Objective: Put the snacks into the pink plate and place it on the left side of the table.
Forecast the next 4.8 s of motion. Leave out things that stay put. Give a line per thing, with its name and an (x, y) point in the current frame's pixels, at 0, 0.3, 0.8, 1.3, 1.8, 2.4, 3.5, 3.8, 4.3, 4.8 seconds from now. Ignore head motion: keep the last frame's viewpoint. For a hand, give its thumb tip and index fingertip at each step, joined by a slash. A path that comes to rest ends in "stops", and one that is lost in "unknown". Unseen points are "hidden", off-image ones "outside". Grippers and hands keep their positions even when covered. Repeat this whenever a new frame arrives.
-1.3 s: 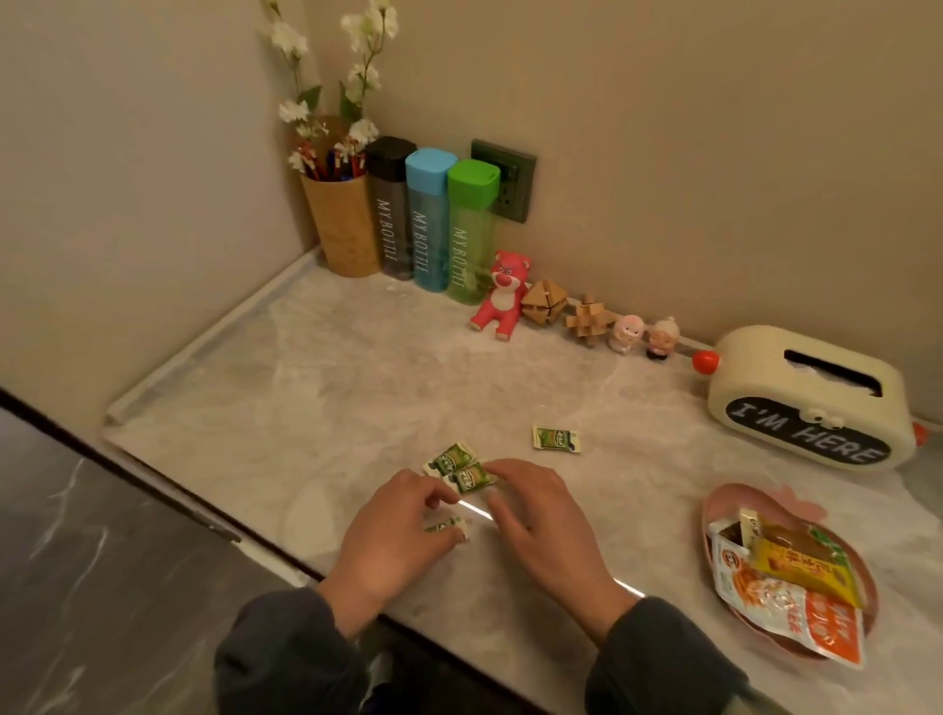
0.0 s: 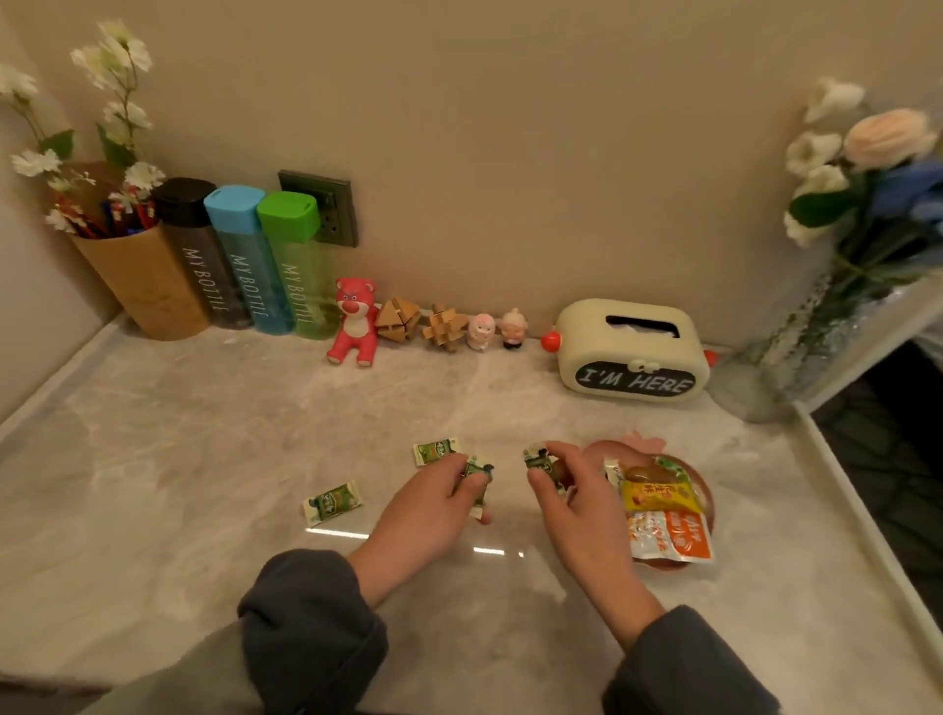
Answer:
small green candy packet: (476, 485) (577, 474) (613, 469) (617, 482) (618, 477) stops
small green candy packet: (547, 466) (641, 462) (627, 474) hidden hidden (590, 472) stops
small green candy packet: (333, 503) (333, 503) (333, 503) (333, 503) (333, 503) hidden (535, 480) (616, 513) (620, 511) (628, 520)
small green candy packet: (435, 451) (435, 451) (435, 451) (435, 451) (435, 451) (430, 451) (593, 486) (657, 525) (651, 534) (671, 539)
left hand: (483, 471)/(482, 489) (578, 467)/(584, 472) (615, 457)/(603, 452) (597, 463)/(596, 460) (521, 450)/(527, 445) (366, 481)/(369, 445) (534, 487)/(541, 467) (619, 511)/(617, 497) (617, 499)/(618, 468) (614, 490)/(595, 437)
right hand: (530, 469)/(532, 445) (630, 466)/(630, 438) (627, 448)/(636, 458) (623, 443)/(623, 437) (545, 439)/(536, 391) (423, 450)/(421, 411) (592, 484)/(587, 470) (640, 514)/(650, 515) (652, 524)/(657, 520) (711, 497)/(712, 480)

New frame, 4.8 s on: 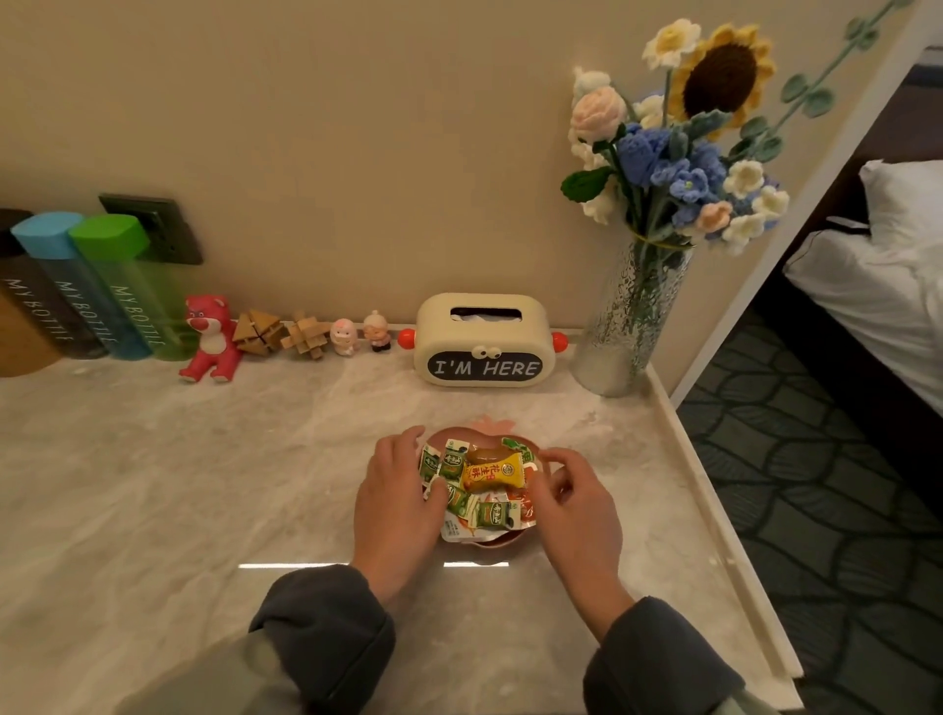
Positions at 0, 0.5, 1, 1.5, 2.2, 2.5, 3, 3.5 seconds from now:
pink plate: (483, 484) (487, 484) (385, 464) (140, 464) outside outside outside outside
small green candy packet: (454, 458) (452, 460) (350, 444) (110, 451) outside outside outside outside
small green candy packet: (430, 463) (431, 460) (328, 449) (87, 459) hidden hidden hidden hidden
small green candy packet: (457, 501) (451, 493) (346, 480) (93, 482) hidden hidden hidden hidden
small green candy packet: (495, 515) (497, 514) (398, 495) (148, 497) outside outside outside outside
left hand: (444, 473)/(422, 424) (474, 480)/(435, 436) (372, 467)/(305, 419) (132, 467)/(72, 441) outside outside outside outside
right hand: (530, 468)/(534, 452) (517, 487)/(529, 453) (426, 450)/(455, 415) (189, 448)/(178, 435) outside outside outside outside

